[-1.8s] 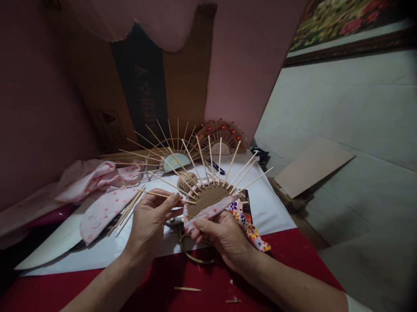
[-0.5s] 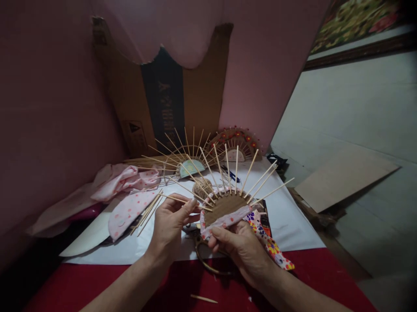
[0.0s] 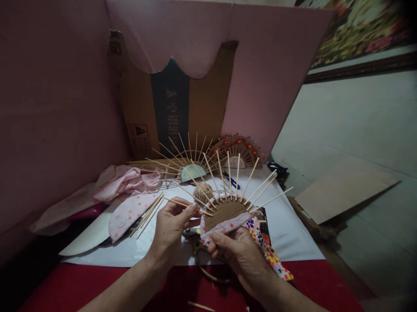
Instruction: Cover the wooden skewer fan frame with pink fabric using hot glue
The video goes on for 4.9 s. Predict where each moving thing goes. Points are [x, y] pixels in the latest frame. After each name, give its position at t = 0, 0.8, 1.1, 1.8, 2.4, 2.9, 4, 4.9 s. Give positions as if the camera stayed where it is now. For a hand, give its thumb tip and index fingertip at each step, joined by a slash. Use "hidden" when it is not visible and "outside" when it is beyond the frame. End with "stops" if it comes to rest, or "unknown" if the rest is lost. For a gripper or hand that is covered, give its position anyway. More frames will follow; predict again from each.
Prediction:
left hand: [199, 203]/[192, 208] [199, 204]/[192, 207] [199, 204]/[192, 206] [199, 203]/[192, 206] [198, 203]/[192, 205] [205, 208]/[203, 206] [199, 202]/[199, 204] [199, 204]/[198, 207]

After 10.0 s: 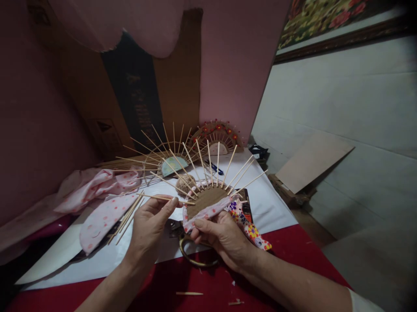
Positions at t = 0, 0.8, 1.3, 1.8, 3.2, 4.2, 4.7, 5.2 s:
left hand: [178, 198]/[177, 201] [178, 198]/[177, 201] [177, 199]/[176, 202] [175, 198]/[175, 201] [187, 206]/[185, 211] [186, 206]/[184, 211] [184, 204]/[186, 210] [174, 203]/[179, 202]
right hand: [195, 221]/[195, 227] [195, 221]/[194, 228] [195, 222]/[195, 229] [193, 222]/[194, 229] [192, 224]/[186, 228] [191, 225]/[185, 226] [193, 224]/[187, 228] [199, 213]/[196, 217]

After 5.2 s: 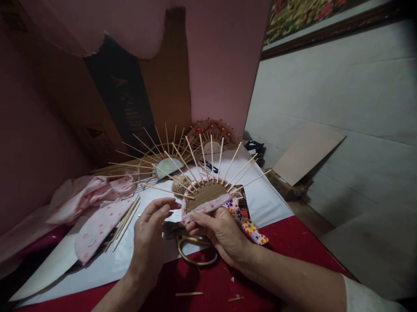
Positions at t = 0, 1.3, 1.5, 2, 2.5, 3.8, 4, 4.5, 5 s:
cardboard fan frame with skewers and pink fabric edge: [208, 196] [213, 193] [212, 193] [212, 194] [212, 193] [220, 191] [220, 191] [213, 189] [202, 177]
left hand: [167, 206]/[173, 203] [172, 207]/[173, 228] [170, 204]/[171, 226] [180, 208]/[178, 212] [171, 201]/[168, 219] [164, 202]/[167, 191] [165, 202]/[166, 195] [183, 203]/[189, 200] [183, 192]/[184, 197]
right hand: [193, 214]/[190, 218] [197, 209]/[195, 215] [199, 209]/[195, 214] [198, 209]/[195, 214] [198, 210]/[197, 215] [205, 205]/[204, 206] [205, 205]/[204, 206] [196, 207]/[194, 207] [192, 193]/[187, 192]

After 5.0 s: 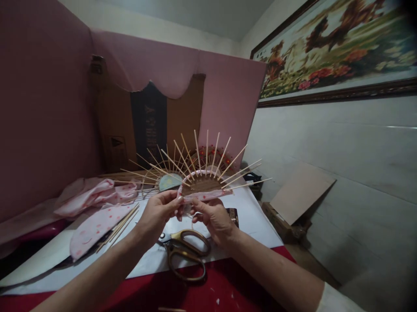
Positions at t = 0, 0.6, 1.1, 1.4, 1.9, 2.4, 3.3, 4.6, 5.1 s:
cardboard fan frame with skewers and pink fabric edge: [203, 188] [200, 201] [198, 204] [198, 205] [199, 204] [200, 203] [205, 200] stops
left hand: [186, 198]/[186, 203] [190, 215]/[186, 207] [194, 220]/[187, 212] [192, 217]/[188, 210] [189, 217]/[190, 217] [192, 219]/[190, 216] [185, 213]/[187, 213] [188, 215]/[192, 219] [186, 212]/[190, 218]
right hand: [193, 199]/[189, 199] [204, 203]/[198, 213] [203, 207]/[197, 218] [202, 207]/[196, 217] [199, 212]/[194, 220] [197, 215]/[194, 220] [202, 210]/[201, 214] stops

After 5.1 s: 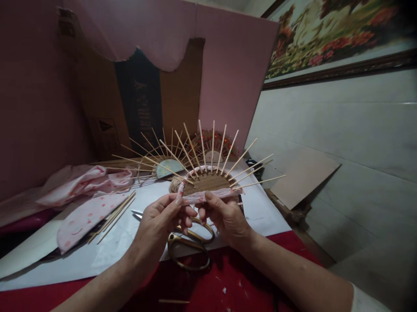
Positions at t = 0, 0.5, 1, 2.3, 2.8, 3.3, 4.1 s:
wooden skewer: hidden hidden hidden hidden [120, 209] [156, 195] [157, 185]
left hand: [185, 198]/[190, 204] [190, 205]/[190, 211] [192, 206]/[193, 213] [125, 203]/[124, 205] [128, 204]/[124, 202] [158, 190]/[159, 186] [166, 186]/[165, 186]
right hand: [206, 193]/[200, 200] [203, 197]/[197, 209] [202, 199]/[199, 216] [205, 197]/[203, 202] [205, 195]/[202, 201] [206, 194]/[204, 204] [204, 195]/[199, 206]

